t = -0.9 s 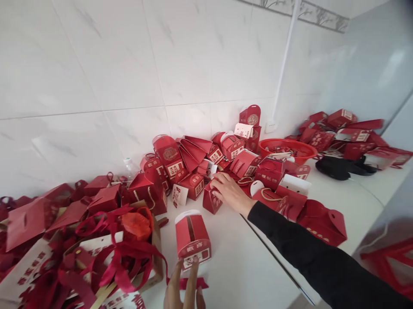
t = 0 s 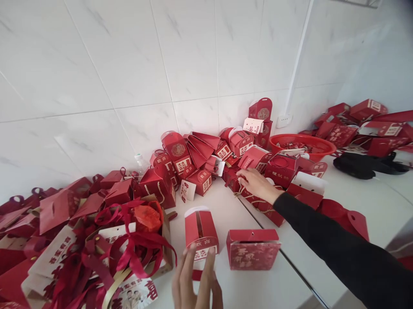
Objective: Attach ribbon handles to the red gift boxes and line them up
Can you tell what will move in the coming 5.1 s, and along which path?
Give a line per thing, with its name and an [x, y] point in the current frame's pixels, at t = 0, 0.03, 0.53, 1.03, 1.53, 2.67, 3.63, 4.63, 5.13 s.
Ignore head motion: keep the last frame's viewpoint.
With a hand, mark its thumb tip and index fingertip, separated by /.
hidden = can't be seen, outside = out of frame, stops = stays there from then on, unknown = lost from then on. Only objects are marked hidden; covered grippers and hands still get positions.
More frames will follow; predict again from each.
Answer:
small red gift box with white flap: [201, 233] [201, 233] [186, 218] [188, 224] stops
dark red handle strap: hidden hidden hidden outside outside outside outside [276, 223] [266, 222]
right hand: [236, 179]/[237, 178] [234, 179]/[236, 176] [236, 179]/[237, 177] outside/[223, 304] outside outside outside [272, 249]/[277, 256] [265, 245]/[274, 254]

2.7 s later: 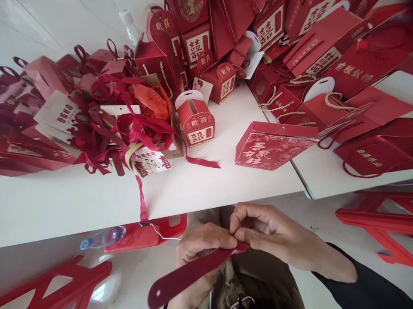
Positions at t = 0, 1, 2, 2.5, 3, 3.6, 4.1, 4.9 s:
tapered red gift box with floral print: [274, 147] [274, 147] [273, 149] [269, 149] [269, 147] [270, 152] [273, 153] [278, 158]
dark red handle strap: [194, 272] [265, 186] [328, 113] [310, 113] [322, 109] [303, 112] [309, 108] [294, 134]
left hand: [235, 250]/[239, 246] [249, 201]/[255, 180] [262, 140]/[271, 137] [263, 137]/[267, 134] [265, 136]/[269, 135] [266, 141]/[276, 138] [269, 145]/[277, 141] [276, 159]/[282, 157]
right hand: [235, 233]/[233, 237] [269, 205]/[270, 213] [302, 141]/[302, 150] [292, 139]/[299, 148] [292, 135]/[291, 141] [290, 139]/[299, 148] [296, 135]/[300, 139] [292, 154]/[295, 159]

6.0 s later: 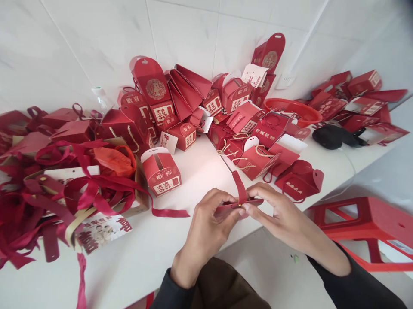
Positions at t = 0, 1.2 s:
dark red handle strap: [240, 188] [243, 199]
left hand: [242, 208]/[239, 205] [241, 222]/[244, 221]
right hand: [244, 202]/[245, 202] [253, 186]/[244, 167]

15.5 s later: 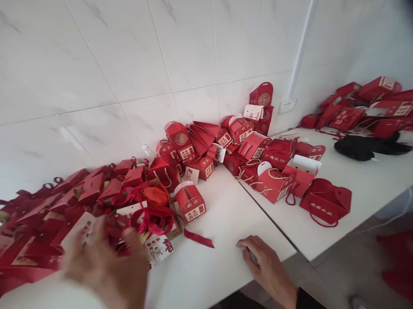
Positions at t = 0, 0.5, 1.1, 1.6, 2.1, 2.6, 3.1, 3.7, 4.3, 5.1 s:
small red gift box with white flap: [190, 202] [205, 214] [220, 228] stops
long red satin ribbon: [196, 238] [196, 238] [196, 238] [196, 238] [196, 238] [196, 238] [163, 262] [162, 249] hidden [229, 217]
short curved dark red strap: hidden hidden [221, 173] [221, 173] [223, 172] [227, 187] [197, 180] [183, 192] stops
right hand: [246, 247]/[238, 249] [245, 245]/[238, 237] [239, 238]/[234, 223] [249, 230]/[245, 223] [222, 182]/[224, 179] [234, 192]/[231, 190] [210, 187]/[205, 181] [200, 203]/[193, 202] [224, 233]/[221, 241] unknown

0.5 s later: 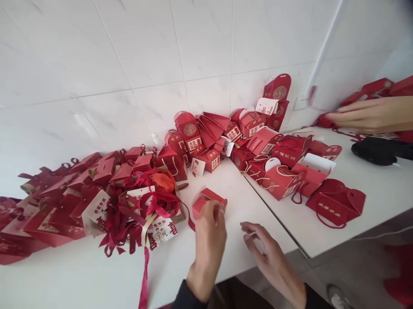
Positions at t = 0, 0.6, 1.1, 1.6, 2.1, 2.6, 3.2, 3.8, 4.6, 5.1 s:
small red gift box with white flap: [208, 203] [222, 218] [220, 217] [220, 217] [220, 217] [220, 217] [220, 217] [220, 217] [220, 217] [223, 222]
long red satin ribbon: [190, 221] [190, 221] [190, 221] [190, 221] [190, 221] [168, 238] [168, 226] hidden [239, 198] [245, 199]
short curved dark red strap: hidden [227, 166] [227, 166] [228, 166] [231, 180] [202, 170] [187, 181] stops
left hand: [215, 210]/[220, 209] [204, 227]/[204, 212] [194, 239]/[199, 241] [195, 240]/[200, 238] [194, 241]/[198, 239] [193, 245]/[200, 242] [190, 241]/[195, 241] [196, 237]/[199, 230] [197, 234]/[196, 225] [212, 225]/[207, 213]
right hand: [246, 236]/[239, 228] [240, 228]/[236, 214] [251, 222]/[247, 216] [226, 176]/[228, 173] [238, 186]/[235, 184] [215, 178]/[210, 172] [205, 191]/[198, 190] [228, 220]/[225, 227] unknown

